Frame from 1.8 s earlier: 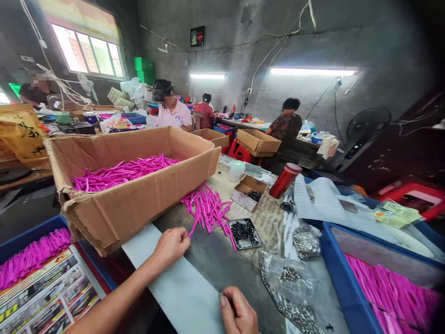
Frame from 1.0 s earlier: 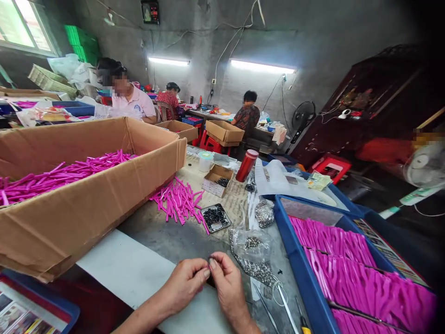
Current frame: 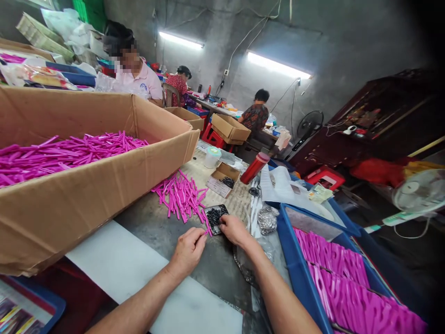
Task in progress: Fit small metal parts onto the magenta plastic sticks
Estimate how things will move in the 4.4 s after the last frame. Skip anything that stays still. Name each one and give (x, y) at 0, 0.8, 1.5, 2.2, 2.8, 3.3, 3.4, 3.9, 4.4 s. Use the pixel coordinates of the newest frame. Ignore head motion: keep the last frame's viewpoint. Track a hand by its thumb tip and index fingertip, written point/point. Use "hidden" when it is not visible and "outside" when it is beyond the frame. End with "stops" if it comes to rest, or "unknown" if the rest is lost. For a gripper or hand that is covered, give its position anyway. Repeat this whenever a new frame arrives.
right hand: (223, 225)/(220, 225) (224, 225)/(221, 226) (225, 222)/(224, 226) (223, 225)/(221, 226) (221, 226)/(219, 229) (214, 237)/(212, 240) (213, 238)/(211, 241) (215, 235)/(215, 243) (212, 237)/(215, 244)

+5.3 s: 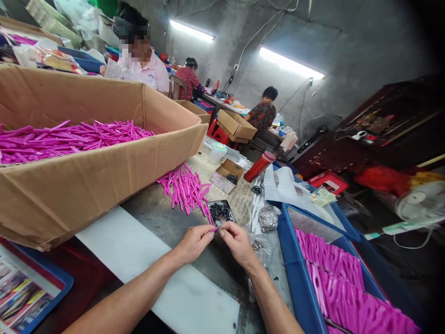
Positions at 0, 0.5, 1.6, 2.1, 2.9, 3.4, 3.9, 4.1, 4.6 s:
right hand: (221, 231)/(222, 236) (221, 232)/(220, 238) (234, 229)/(231, 232) (262, 237)/(256, 242) (254, 245)/(251, 245) (252, 245)/(249, 246) (258, 243)/(252, 248) (239, 256)/(233, 259) (236, 259)/(230, 258)

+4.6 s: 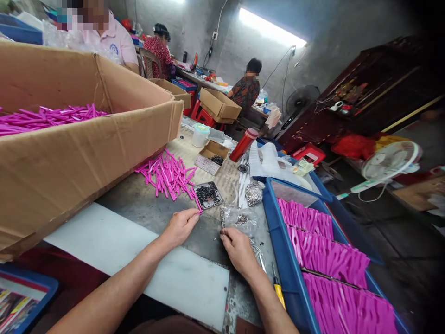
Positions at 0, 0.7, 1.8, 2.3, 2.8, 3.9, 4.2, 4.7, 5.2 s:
magenta plastic stick: (199, 212) (200, 215) (213, 223) (222, 237) (227, 240) (225, 241) stops
left hand: (198, 216)/(202, 219) (199, 219)/(204, 219) (213, 230)/(215, 223) (219, 245)/(226, 234) (222, 248)/(230, 239) (221, 250)/(230, 240) (220, 249)/(228, 239) stops
right hand: (223, 235)/(218, 235) (218, 238)/(216, 240) (225, 233)/(224, 235) (229, 237)/(226, 238) (232, 238)/(224, 243) (229, 240)/(223, 246) (227, 241)/(223, 242) (228, 240)/(223, 245) (227, 237)/(220, 246)

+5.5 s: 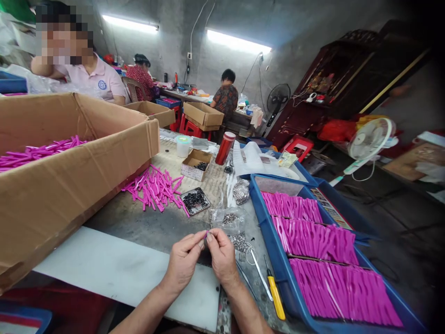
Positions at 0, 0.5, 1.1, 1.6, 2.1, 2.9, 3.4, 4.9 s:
right hand: (209, 235)/(205, 239) (210, 235)/(205, 239) (223, 227)/(220, 227) (227, 219)/(225, 222) (225, 221)/(223, 222) (227, 228)/(225, 235) (217, 244)/(213, 246) (218, 239)/(219, 241)

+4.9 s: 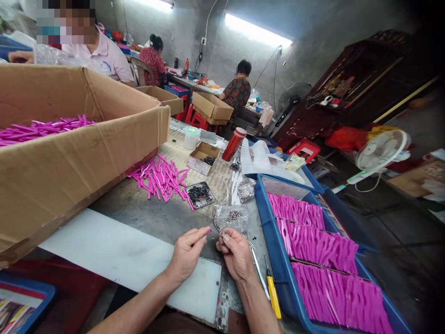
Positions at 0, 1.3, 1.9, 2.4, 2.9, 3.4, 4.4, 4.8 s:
magenta plastic stick: (209, 230) (215, 238) stops
left hand: (205, 238)/(212, 229) (213, 245)/(221, 236) stops
right hand: (223, 235)/(224, 237) (220, 238)/(217, 239) (221, 237)/(216, 243) (218, 238)/(216, 239) (220, 237)/(215, 242) (217, 238)/(216, 240) (223, 237)/(217, 247) (219, 239)/(215, 242)

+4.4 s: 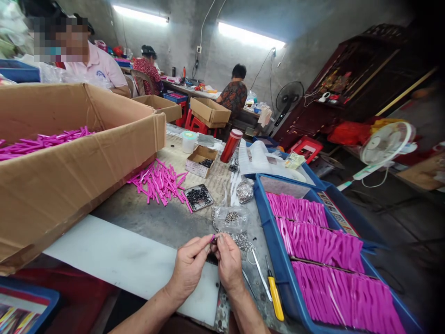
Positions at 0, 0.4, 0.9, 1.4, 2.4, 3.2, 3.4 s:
magenta plastic stick: (213, 239) (213, 239) (213, 240) (213, 239) (211, 240) (203, 233) (204, 234)
left hand: (210, 248)/(217, 238) (210, 248)/(217, 237) (209, 248)/(216, 238) (210, 248)/(217, 239) (209, 248)/(215, 239) (200, 243)/(206, 233) (200, 243)/(205, 233)

